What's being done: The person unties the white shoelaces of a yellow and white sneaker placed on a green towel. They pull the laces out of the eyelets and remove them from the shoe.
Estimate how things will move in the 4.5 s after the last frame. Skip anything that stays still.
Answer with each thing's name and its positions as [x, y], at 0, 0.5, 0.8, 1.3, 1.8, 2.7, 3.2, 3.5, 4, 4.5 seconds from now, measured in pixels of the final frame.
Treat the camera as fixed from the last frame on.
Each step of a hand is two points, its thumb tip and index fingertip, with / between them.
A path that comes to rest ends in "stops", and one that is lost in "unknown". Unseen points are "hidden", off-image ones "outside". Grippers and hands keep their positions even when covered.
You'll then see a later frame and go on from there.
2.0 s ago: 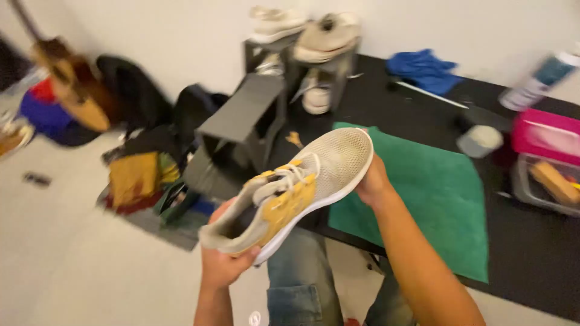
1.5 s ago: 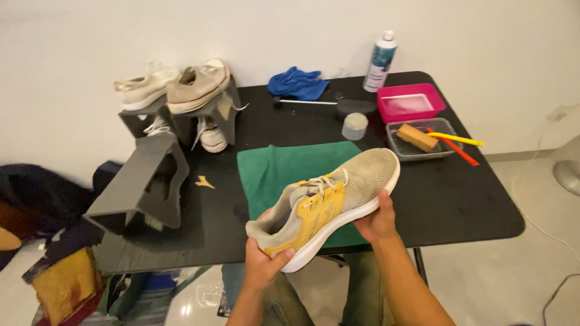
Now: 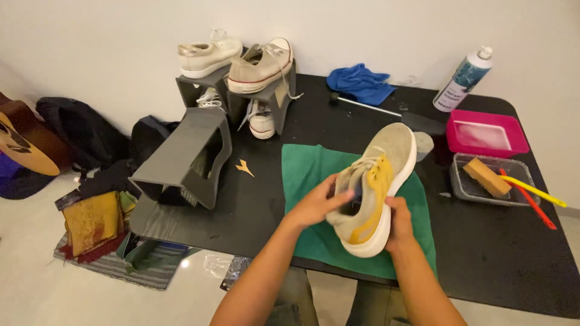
yellow and white sneaker: [373, 190] [345, 165] [353, 161] [354, 197] stops
white shoelace: [365, 166] [337, 156] [353, 156] [362, 176] [356, 178] [355, 179] [356, 178] [355, 177] [352, 170] [361, 175]
left hand: [353, 196]/[351, 174] [325, 190]/[320, 155] [336, 188]/[353, 163] [344, 187]/[356, 190] [339, 208]/[352, 202] [343, 195]/[345, 184] [341, 207]/[339, 180] [338, 201]/[335, 184] [335, 201]/[342, 191] [358, 216]/[350, 205]
right hand: [385, 190]/[366, 188] [374, 194]/[394, 172] [367, 199]/[378, 174] [372, 208]/[370, 180] [374, 212]/[368, 193] [371, 209]/[372, 197] [369, 211]/[374, 193] [378, 206]/[361, 203] [360, 199]/[351, 182] [365, 196]/[360, 194]

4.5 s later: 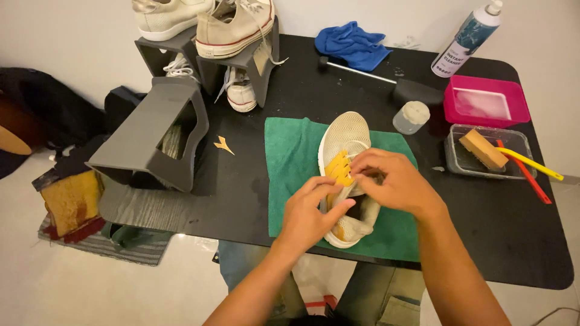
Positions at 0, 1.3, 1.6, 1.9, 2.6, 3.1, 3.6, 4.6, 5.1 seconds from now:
yellow and white sneaker: [347, 179] [347, 183] [351, 181] [353, 180] [360, 180] [409, 186] [425, 206] [426, 202] [423, 201]
white shoelace: [354, 156] [344, 162] [348, 165] [350, 169] [360, 172] [434, 172] [451, 193] [446, 198] [439, 194]
left hand: [349, 202]/[341, 189] [347, 203]/[338, 194] [333, 181]/[330, 177] [351, 195]/[337, 184] [345, 186]/[349, 174] [403, 168]/[410, 169] [429, 180]/[433, 180] [419, 185]/[425, 180] [414, 185]/[418, 183]
right hand: [359, 179]/[353, 177] [341, 175]/[342, 160] [354, 162]/[340, 160] [346, 181]/[342, 180] [356, 171]/[349, 175] [430, 152]/[420, 159] [449, 165]/[445, 172] [455, 160]/[457, 129] [434, 165]/[433, 166]

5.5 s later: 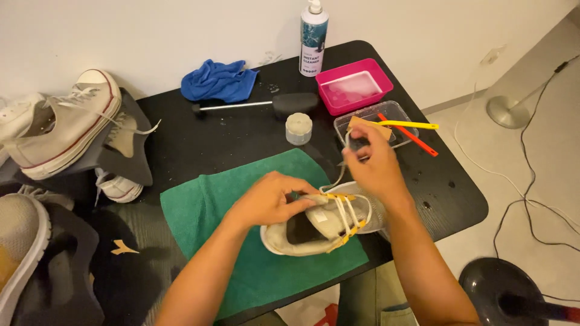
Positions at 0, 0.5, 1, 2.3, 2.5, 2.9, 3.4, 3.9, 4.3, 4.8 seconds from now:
yellow and white sneaker: [324, 221] [274, 208] [238, 234] [239, 229] [236, 231] stops
white shoelace: [344, 201] [281, 189] [237, 215] [235, 220] [231, 219] [232, 223] [235, 225] [235, 224] [246, 227] [243, 234]
left hand: [314, 204]/[322, 197] [239, 192]/[245, 187] [226, 243]/[214, 234] [236, 254]/[234, 233] [230, 249]/[229, 231] [222, 246]/[222, 226] [230, 258]/[226, 235] [232, 258]/[230, 235] [232, 260]/[230, 232] [231, 255]/[225, 227]
right hand: [348, 153]/[356, 128] [300, 216]/[292, 199] [253, 238]/[247, 232] [245, 247]/[238, 244] [243, 238]/[239, 238] [254, 227]/[253, 220] [249, 238]/[247, 233] [247, 245]/[241, 243] [263, 226]/[263, 224] [256, 244]/[264, 243]

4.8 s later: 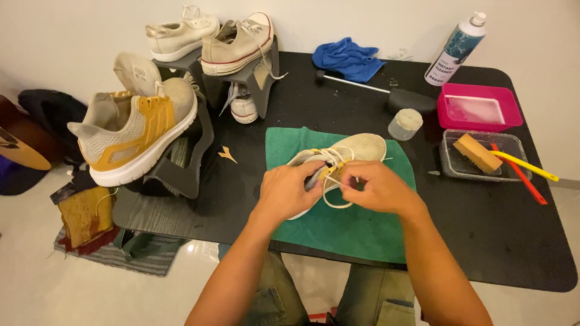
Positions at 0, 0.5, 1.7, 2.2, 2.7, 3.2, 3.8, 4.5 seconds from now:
white shoelace: [333, 177] [334, 163] [333, 170] [342, 186] [351, 202] [346, 195] [343, 188] [345, 157]
left hand: [321, 186]/[322, 165] [323, 188]/[322, 173] [322, 191]/[320, 176] [322, 189]/[320, 179] [319, 190]/[322, 172] [313, 178]/[327, 170] [315, 176]/[329, 168] [328, 180]/[332, 158]
right hand: [339, 190]/[347, 192] [334, 195]/[338, 185] [336, 193]/[346, 196] [382, 200]/[391, 204] [396, 211]/[407, 213] [338, 180]/[339, 171] [342, 171]/[345, 173] [354, 167]/[361, 168]

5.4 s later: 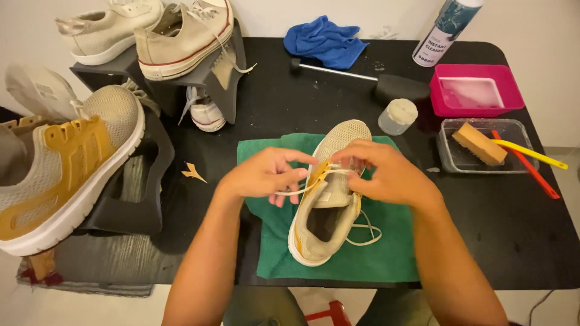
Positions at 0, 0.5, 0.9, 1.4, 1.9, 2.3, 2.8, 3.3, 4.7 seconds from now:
white shoelace: [333, 172] [338, 172] [336, 179] [338, 173] [355, 175] [353, 175] [349, 174] stops
left hand: [303, 173]/[315, 164] [329, 195]/[333, 169] [329, 194]/[333, 175] [331, 200]/[334, 173] [326, 191]/[333, 165] [330, 194]/[337, 172] [334, 199]/[338, 168] [332, 198]/[332, 169] [318, 183]/[329, 176]
right hand: [351, 177]/[339, 164] [344, 165]/[342, 162] [347, 176]/[326, 161] [344, 166]/[337, 164] [387, 128]/[382, 127] [364, 147]/[367, 143] [341, 177]/[333, 166] [359, 147]/[361, 148] [366, 176]/[364, 172]

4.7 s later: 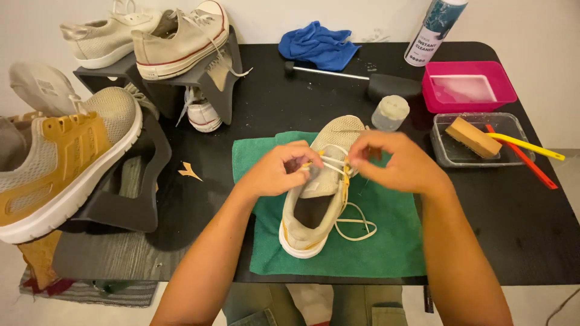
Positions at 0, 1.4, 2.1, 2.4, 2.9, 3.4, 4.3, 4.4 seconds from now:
white shoelace: [336, 163] [335, 162] [339, 161] [349, 149] [337, 170] [336, 166] [335, 166] [337, 160]
left hand: [308, 175]/[318, 167] [319, 161]/[305, 155] [329, 193]/[323, 185] [326, 192]/[321, 185] [326, 192]/[325, 185] [324, 189]/[322, 181] stops
right hand: [354, 165]/[352, 160] [334, 161]/[332, 167] [335, 172]/[342, 172] [365, 126]/[359, 123] [344, 173]/[338, 165] [337, 169]/[342, 170] [340, 168]/[341, 164] [346, 161]/[350, 156]

